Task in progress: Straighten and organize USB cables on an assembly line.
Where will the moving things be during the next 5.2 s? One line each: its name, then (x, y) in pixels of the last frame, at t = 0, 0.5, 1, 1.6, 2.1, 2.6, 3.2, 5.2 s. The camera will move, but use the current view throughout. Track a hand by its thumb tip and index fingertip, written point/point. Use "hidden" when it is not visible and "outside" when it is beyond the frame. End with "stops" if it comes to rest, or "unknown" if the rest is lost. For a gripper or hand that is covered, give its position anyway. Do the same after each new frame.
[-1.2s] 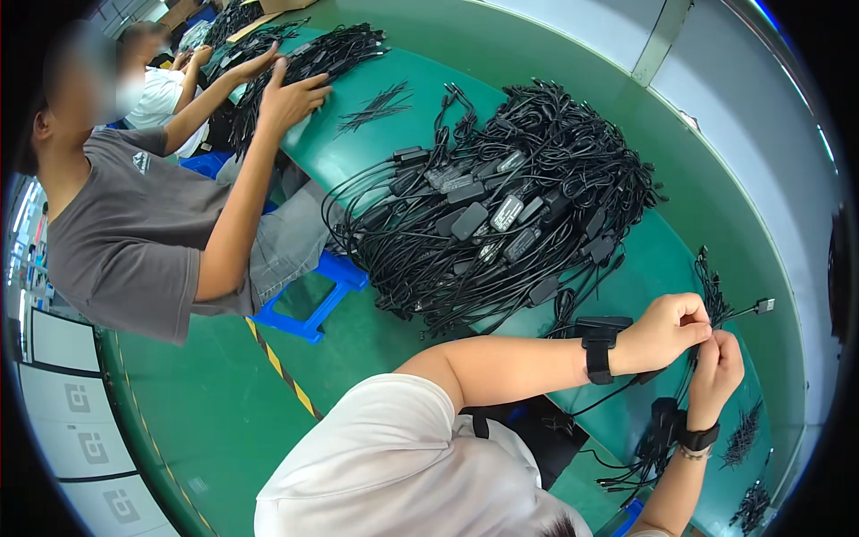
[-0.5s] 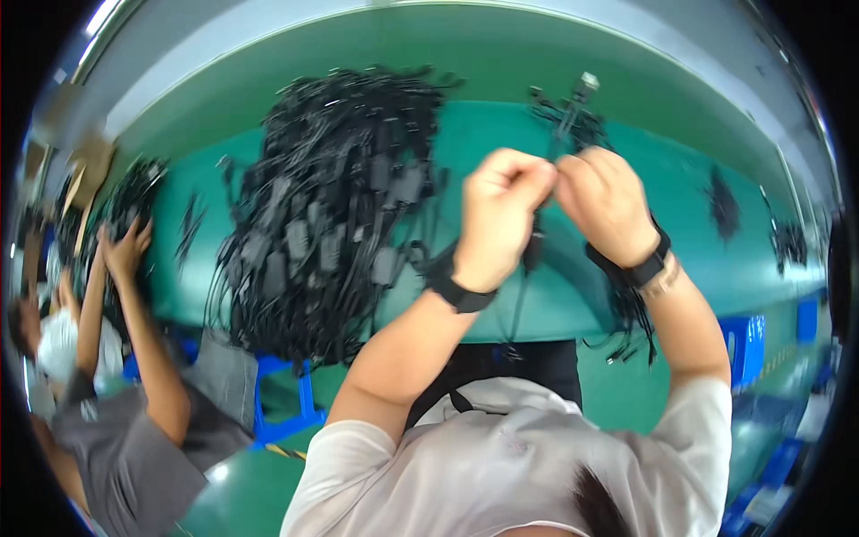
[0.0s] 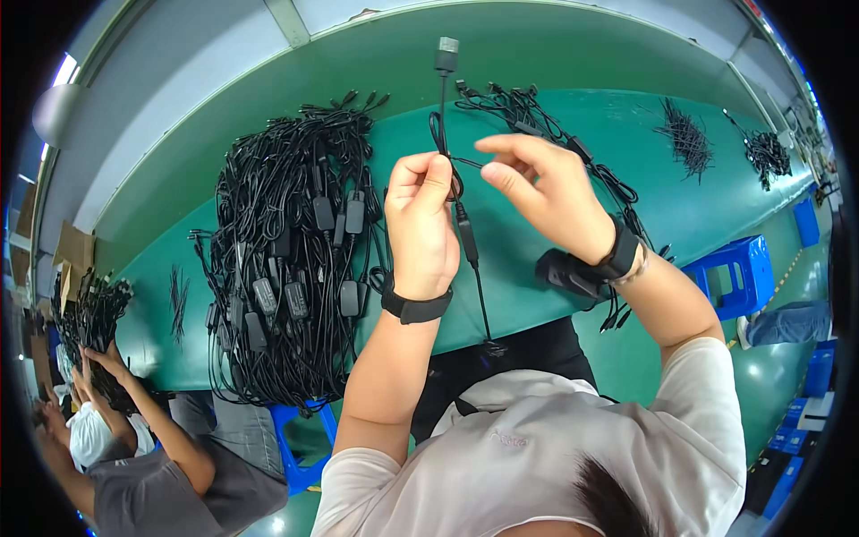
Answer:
black USB cable with inline box: (467, 238) (473, 235) (485, 238) (487, 249) (739, 254) (592, 120) (582, 142) hidden
left hand: (442, 161)/(442, 157) (458, 163)/(452, 158) (457, 164)/(448, 161) (473, 168)/(468, 164) (496, 173)/(499, 173) (467, 167)/(470, 168) (465, 163)/(461, 146) (243, 404)/(217, 406)
right hand: (490, 165)/(495, 160) (480, 176)/(488, 188) (475, 177)/(480, 166) (501, 152)/(505, 147) unknown

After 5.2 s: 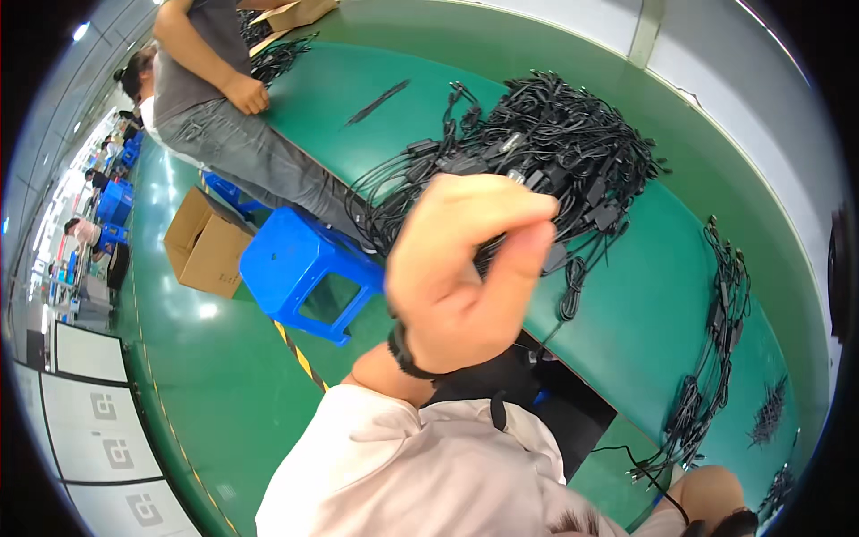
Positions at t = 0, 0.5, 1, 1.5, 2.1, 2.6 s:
left hand: (534, 226)/(534, 203) (598, 244)/(610, 226) (751, 483)/(764, 461) (697, 380)/(697, 357) (627, 295)/(642, 269) (591, 230)/(590, 207)

